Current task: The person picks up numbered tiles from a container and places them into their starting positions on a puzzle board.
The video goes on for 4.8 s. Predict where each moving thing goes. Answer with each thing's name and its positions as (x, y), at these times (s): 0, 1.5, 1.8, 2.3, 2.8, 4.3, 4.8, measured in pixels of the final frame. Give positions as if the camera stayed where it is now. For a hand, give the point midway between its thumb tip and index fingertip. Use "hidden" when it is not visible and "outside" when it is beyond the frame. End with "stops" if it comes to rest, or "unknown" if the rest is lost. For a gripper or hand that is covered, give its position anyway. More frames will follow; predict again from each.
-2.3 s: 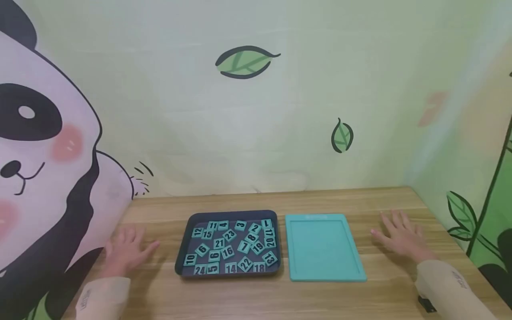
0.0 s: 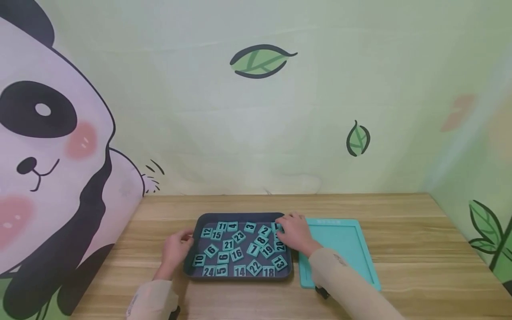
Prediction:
teal number 1 tile: (277, 227) (274, 236) (274, 239) (273, 240) (273, 242) (310, 230) (306, 228)
right hand: (272, 222) (271, 231) (270, 235) (268, 234) (270, 235) (304, 224) (302, 224)

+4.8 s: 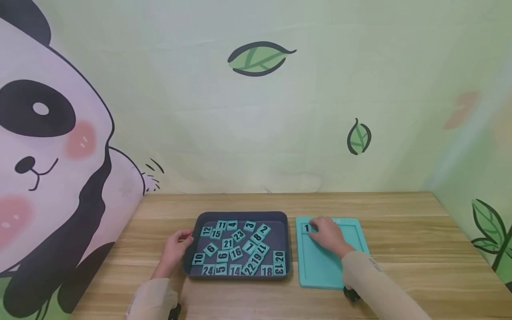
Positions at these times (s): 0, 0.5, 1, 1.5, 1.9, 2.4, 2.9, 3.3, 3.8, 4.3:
teal number 2 tile: (263, 229) (263, 229) (263, 229) (263, 229) (264, 230) (264, 232) (265, 234) (271, 232) (299, 224) (322, 224)
right hand: (302, 223) (298, 219) (279, 214) (261, 220) (260, 224) (259, 228) (260, 227) (267, 226) (293, 220) (314, 220)

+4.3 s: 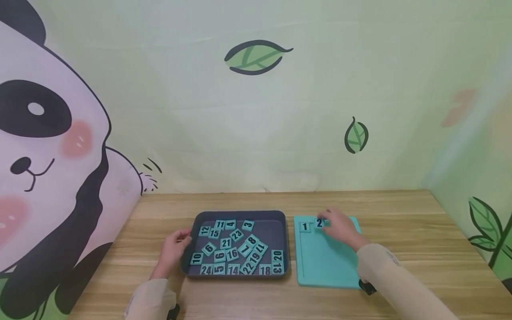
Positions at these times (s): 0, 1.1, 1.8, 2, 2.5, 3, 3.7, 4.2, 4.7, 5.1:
right hand: (312, 218) (307, 221) (284, 214) (274, 213) (254, 215) (246, 223) (249, 221) (248, 224) stops

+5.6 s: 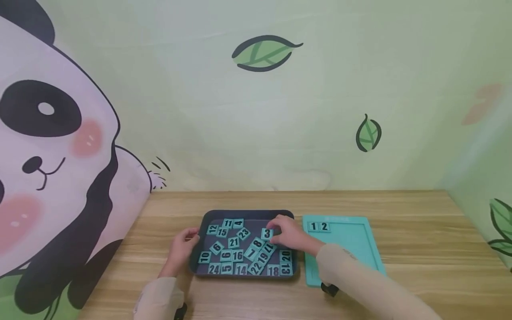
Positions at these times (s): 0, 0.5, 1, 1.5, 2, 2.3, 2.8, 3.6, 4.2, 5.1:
teal number 3 tile: (267, 234) (295, 232) (324, 225) (337, 226) stops
right hand: (264, 228) (290, 226) (317, 220) (329, 219) (328, 221) (327, 221) (314, 216) (269, 216) (242, 221) (238, 233)

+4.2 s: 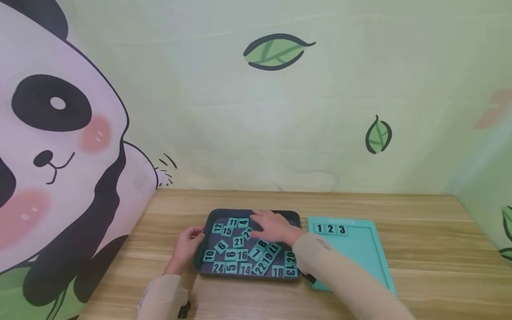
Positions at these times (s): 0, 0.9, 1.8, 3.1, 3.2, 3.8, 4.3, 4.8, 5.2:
teal number 4 tile: (243, 222) (243, 222) (256, 226) (272, 235) (271, 235) (274, 234) (287, 229) (319, 222) (340, 222)
right hand: (248, 220) (243, 232) (250, 232) (266, 229) (267, 229) (270, 228) (282, 222) (311, 217) (331, 216)

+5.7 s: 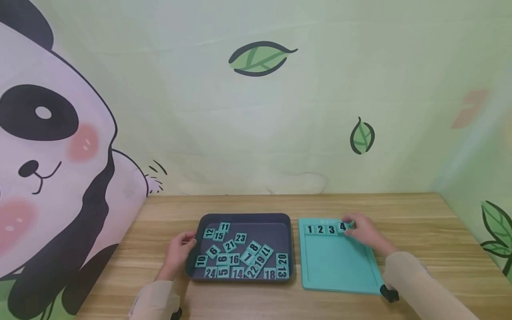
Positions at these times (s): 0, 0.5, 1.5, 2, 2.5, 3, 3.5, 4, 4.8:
right hand: (333, 220) (334, 224) (319, 220) (299, 220) (276, 222) (259, 229) (244, 236) (233, 244) (234, 252)

